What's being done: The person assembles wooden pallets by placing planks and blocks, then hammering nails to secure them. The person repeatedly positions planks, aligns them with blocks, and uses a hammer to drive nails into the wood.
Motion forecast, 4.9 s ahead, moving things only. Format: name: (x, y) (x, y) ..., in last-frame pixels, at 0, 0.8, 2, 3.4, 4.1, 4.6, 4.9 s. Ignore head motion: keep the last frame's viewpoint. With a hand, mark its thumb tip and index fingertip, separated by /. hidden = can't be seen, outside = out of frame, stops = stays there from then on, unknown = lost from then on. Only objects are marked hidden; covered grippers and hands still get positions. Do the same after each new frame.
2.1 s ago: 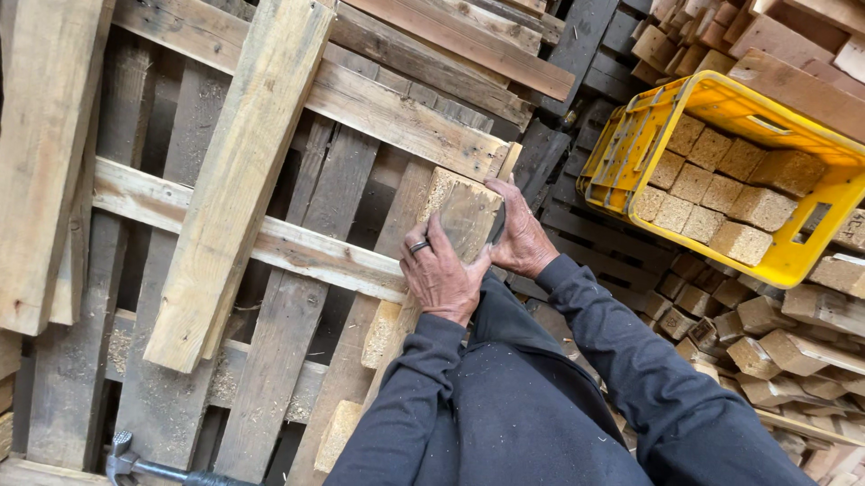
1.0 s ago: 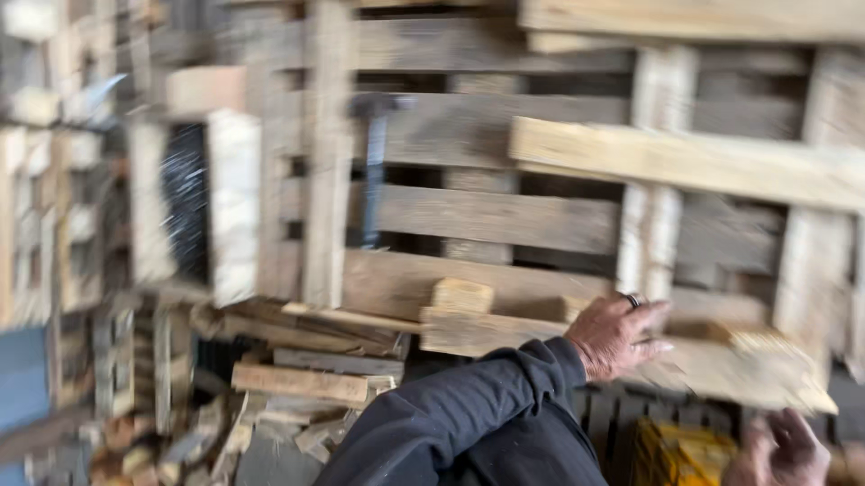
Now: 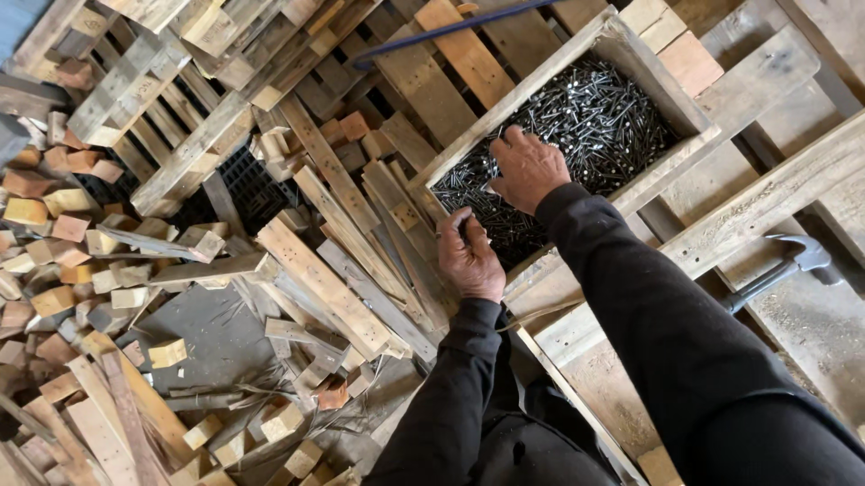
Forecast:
claw hammer with black grip: (773, 274) (773, 274) (773, 274) (773, 274) (722, 295) outside outside
handful of steel nails: hidden (458, 195) (514, 188) outside (633, 406) outside outside
left hand: (468, 220)/(468, 211) (455, 189)/(459, 177) (476, 152)/(509, 164) outside (641, 395)/(635, 397) (658, 458)/(652, 452) outside
right hand: (495, 187)/(502, 156) (487, 217)/(495, 178) (585, 178)/(581, 169) outside (638, 316)/(667, 328) outside/(780, 480) outside

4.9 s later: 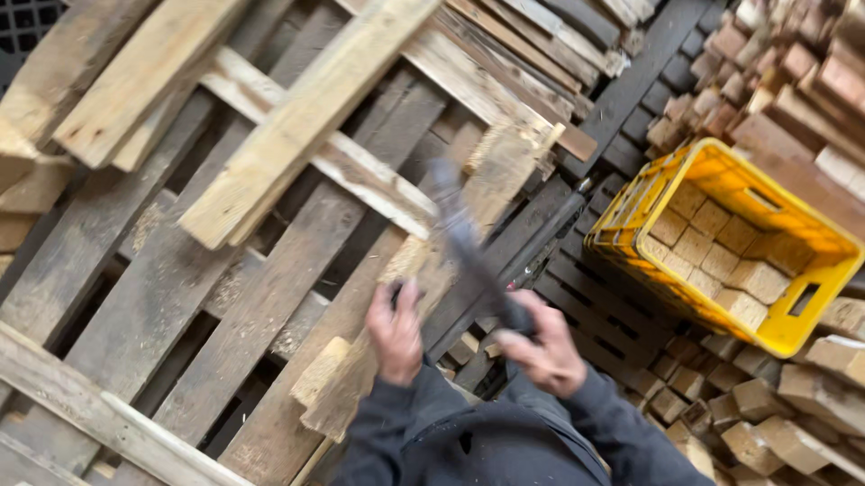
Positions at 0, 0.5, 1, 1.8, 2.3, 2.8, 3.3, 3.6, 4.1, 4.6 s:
claw hammer with black grip: (473, 257) (578, 255) (573, 225) (580, 208) (583, 203) (563, 221) (551, 215) (558, 228) (545, 228) (560, 235)
handful of steel nails: (382, 277) (479, 178) (512, 170) (470, 152) (466, 155) (466, 149) (452, 150) (450, 165) (481, 206) (487, 151)
left hand: (406, 286)/(409, 281) (497, 169)/(492, 165) (518, 170)/(517, 158) (474, 150)/(473, 140) (475, 150)/(471, 150) (475, 145)/(466, 135) (466, 139)/(460, 146) (437, 151)/(445, 147) (469, 181)/(482, 178) (505, 150)/(498, 138)
right hand: (493, 335)/(488, 307) (558, 321)/(555, 322) (557, 296)/(556, 295) (577, 261)/(577, 279) (586, 264)/(581, 275) (561, 264)/(565, 276) (550, 274)/(546, 283) (547, 290)/(544, 295) (541, 282)/(540, 293) (547, 288)/(552, 295)

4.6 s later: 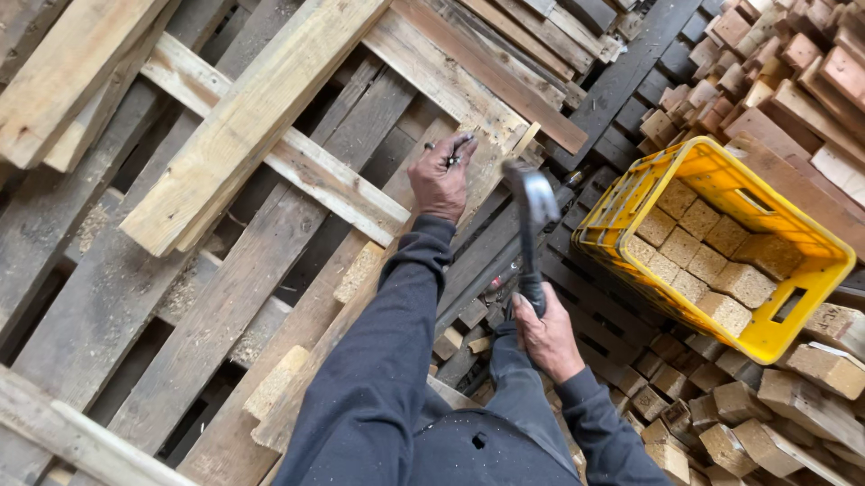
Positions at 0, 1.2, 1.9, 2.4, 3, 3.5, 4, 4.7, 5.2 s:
claw hammer with black grip: (528, 243) (739, 208) (685, 160) (519, 218) (461, 227) (465, 271) (330, 204) (355, 206) (355, 206)
handful of steel nails: (457, 149) (413, 137) (410, 136) (398, 135) hidden hidden hidden hidden hidden
long weathered wooden plank: (385, 283) (385, 283) (385, 283) (385, 283) (400, 263) (401, 258) (402, 256) (413, 247) (408, 255)
left hand: (476, 148)/(469, 135) (423, 131)/(427, 138) (415, 126)/(424, 135) (402, 130)/(410, 121) (385, 339)/(317, 303) (399, 316)/(336, 288) (406, 312)/(342, 278) (395, 326)/(336, 293) (394, 329)/(344, 306)
right hand: (517, 297)/(523, 302) (692, 230)/(661, 238) (599, 246)/(590, 251) (527, 268)/(529, 283) (492, 286)/(504, 284) (474, 329)/(484, 325) (383, 204)/(370, 172) (387, 317)/(416, 273) (382, 319)/(420, 274)

